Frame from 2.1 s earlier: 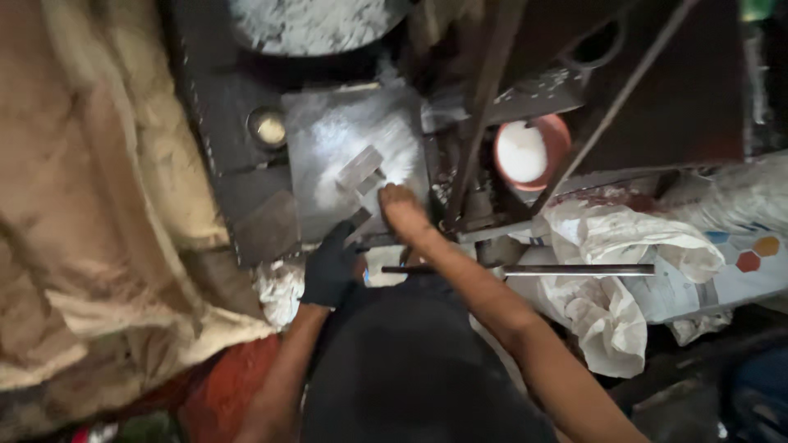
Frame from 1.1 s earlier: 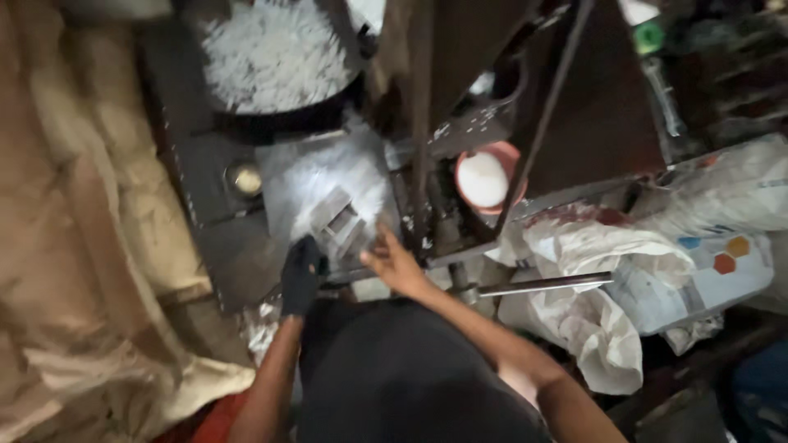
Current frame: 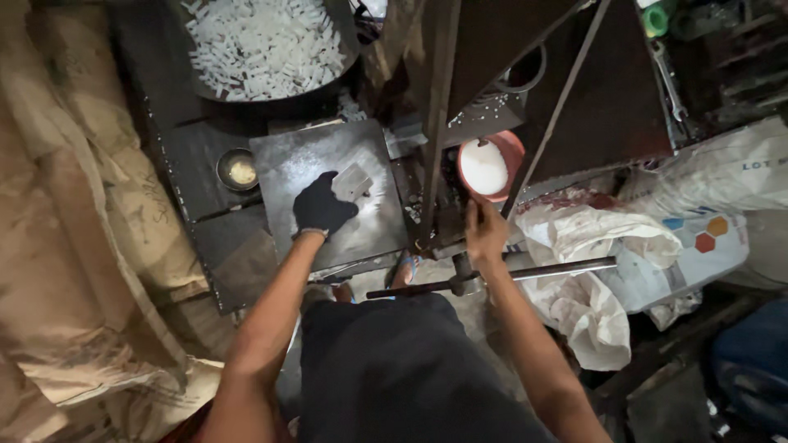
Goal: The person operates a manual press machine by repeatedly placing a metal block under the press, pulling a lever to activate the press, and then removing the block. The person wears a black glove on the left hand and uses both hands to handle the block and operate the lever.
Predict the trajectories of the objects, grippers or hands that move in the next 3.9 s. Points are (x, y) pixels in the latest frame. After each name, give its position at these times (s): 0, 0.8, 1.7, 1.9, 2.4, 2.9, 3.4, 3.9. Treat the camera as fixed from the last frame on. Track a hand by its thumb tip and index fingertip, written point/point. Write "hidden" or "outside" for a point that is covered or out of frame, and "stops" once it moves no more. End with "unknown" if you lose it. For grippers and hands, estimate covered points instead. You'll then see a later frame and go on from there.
steel mold block: (352, 183) (390, 138) hidden hidden hidden hidden hidden (424, 154)
steel T-bar screw handle: (480, 281) (480, 281) (496, 275) (438, 300) (481, 276) (461, 283) (475, 278) (469, 285)
left hand: (355, 208)/(337, 172) (390, 158)/(373, 137) (340, 214)/(344, 210) (350, 252)/(350, 243) (388, 318)/(382, 308) (383, 297)/(376, 291) (425, 242)/(416, 234) (423, 204)/(427, 208)
right hand: (468, 204)/(471, 196) (467, 204)/(469, 198) (507, 264)/(509, 255) (483, 253)/(484, 249) (581, 254)/(555, 242) (539, 231)/(544, 237) (568, 215)/(556, 219) outside

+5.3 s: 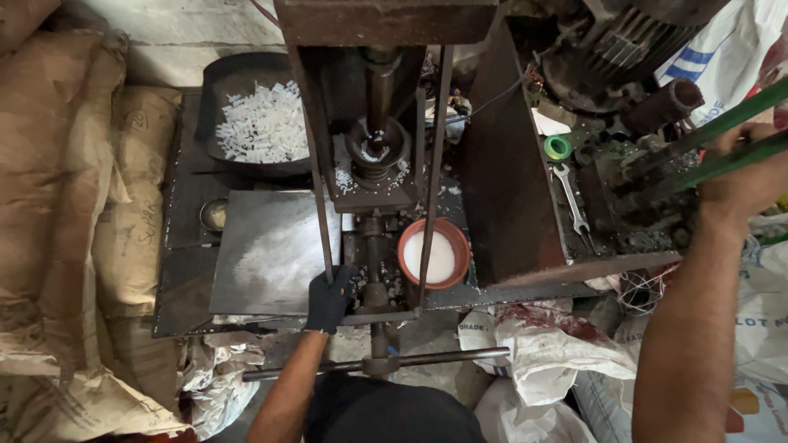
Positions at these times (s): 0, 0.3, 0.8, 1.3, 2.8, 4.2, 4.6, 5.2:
steel mold block: (347, 223) (347, 223) (347, 223) (347, 223) hidden (320, 205) (259, 244) (264, 243)
steel T-bar screw handle: (379, 364) (379, 364) (379, 364) (387, 362) (407, 372) (403, 356) stops
left hand: (348, 268)/(356, 275) (350, 269)/(352, 282) (330, 296)/(334, 292) (292, 377)/(283, 371) (280, 289)/(287, 287) (326, 219)/(314, 199) (267, 264)/(246, 243) (242, 312)/(245, 298)

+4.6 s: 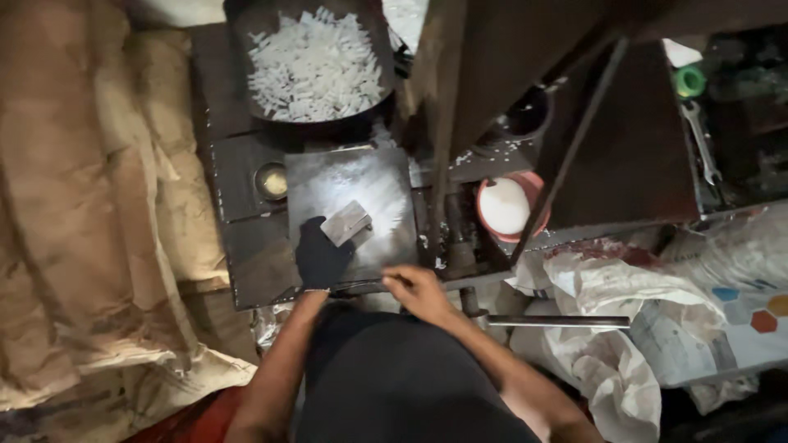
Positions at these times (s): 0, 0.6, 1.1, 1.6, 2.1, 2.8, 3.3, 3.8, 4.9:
steel mold block: (346, 223) (343, 217) (350, 215) (350, 215) (354, 214) (363, 229) (384, 230) (346, 229) (353, 224)
flat steel mold end plate: hidden (359, 234) (386, 222) hidden hidden hidden hidden hidden hidden
left hand: (353, 241)/(323, 220) (324, 286)/(323, 271) (391, 237)/(381, 217) (419, 179)/(418, 174) (363, 239)/(354, 195) (366, 224)/(372, 202) (384, 245)/(391, 209) (344, 219)/(335, 191) (337, 204)/(335, 204)
right hand: (388, 282)/(386, 272) (345, 255)/(377, 209) (438, 253)/(439, 244) (476, 231)/(481, 225) (479, 229)/(483, 228) (477, 231)/(481, 233) (475, 231)/(479, 236) (414, 271)/(413, 263) (378, 247)/(375, 251)

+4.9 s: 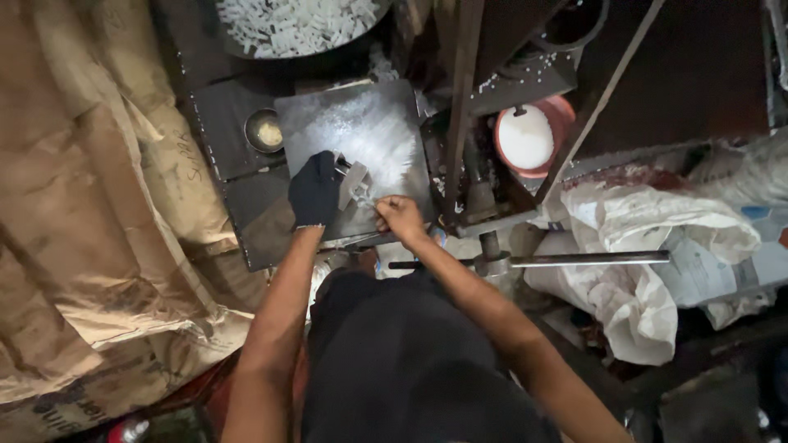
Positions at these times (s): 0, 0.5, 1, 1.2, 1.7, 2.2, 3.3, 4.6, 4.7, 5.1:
steel mold block: (353, 182) (336, 186) (332, 205) (336, 203) (338, 191) (338, 191) (343, 183) (430, 105) hidden hidden
steel T-bar screw handle: (507, 262) (507, 262) (507, 262) (507, 262) (507, 262) (507, 262) (507, 262) (507, 262) (507, 262) (490, 261)
left hand: (333, 161)/(331, 161) (303, 209)/(296, 188) (353, 224)/(308, 200) (342, 215)/(323, 203) (413, 195)/(400, 176) (422, 149)/(419, 128) (354, 205)/(320, 178) (442, 119)/(434, 92) (444, 122)/(437, 95) (359, 164)/(369, 159)
right hand: (381, 205)/(378, 209) (390, 184)/(384, 194) (344, 195)/(318, 177) (340, 192)/(331, 185) (489, 192)/(492, 191) (490, 192)/(492, 191) (375, 211)/(375, 195) (497, 180)/(499, 183) (497, 180)/(500, 183) (527, 244)/(532, 237)

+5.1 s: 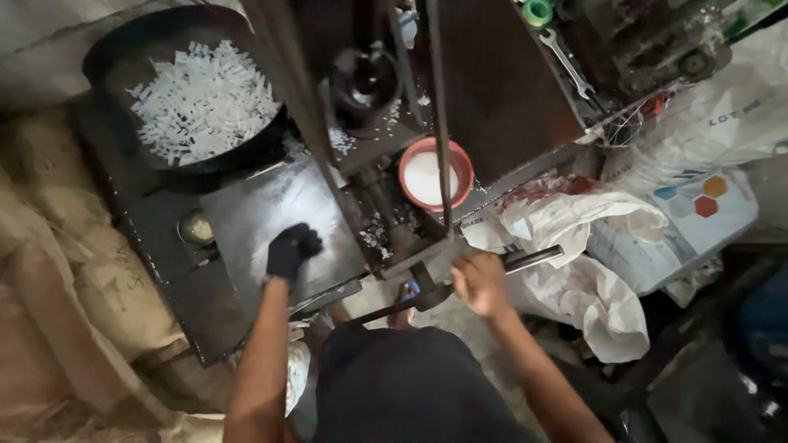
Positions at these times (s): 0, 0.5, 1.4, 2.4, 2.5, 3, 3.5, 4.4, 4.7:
steel T-bar screw handle: (441, 292) (424, 297) (432, 294) (451, 296) (451, 296) (451, 296) (451, 296) (430, 296) (429, 292)
black press control lever: (751, 31) hidden hidden outside outside outside outside hidden hidden
left hand: (298, 228)/(307, 222) (336, 301)/(343, 287) (356, 354)/(348, 350) (373, 217)/(382, 221) (375, 217)/(383, 221) (376, 217)/(385, 222) (379, 219)/(388, 224) (360, 341)/(342, 334) (351, 344)/(338, 340)
right hand: (451, 266)/(454, 259) (425, 275)/(423, 267) (541, 215)/(534, 231) outside outside outside outside unknown

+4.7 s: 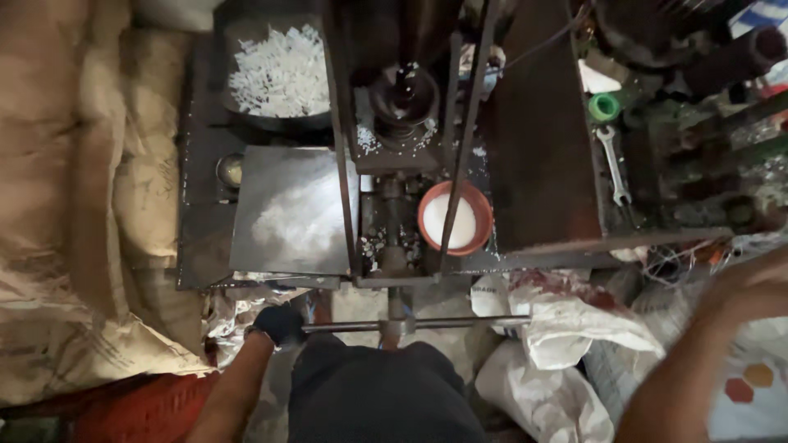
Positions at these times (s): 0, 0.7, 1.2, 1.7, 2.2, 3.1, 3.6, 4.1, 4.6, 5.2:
steel mold block: (367, 183) hidden hidden hidden hidden (281, 213) (284, 208) (286, 205) (286, 205) (276, 212)
steel T-bar screw handle: (398, 326) (408, 334) (416, 335) (414, 328) stops
flat steel mold end plate: hidden hidden hidden hidden hidden hidden (299, 230) (327, 221) hidden hidden
left hand: (302, 336)/(294, 327) (313, 338)/(311, 333) (307, 274)/(312, 277) (323, 256)/(321, 240) (370, 197)/(364, 176) (275, 233)/(260, 215) (262, 277)/(262, 263) (329, 231)/(326, 217) (373, 190)/(371, 185) (285, 241)/(275, 183)

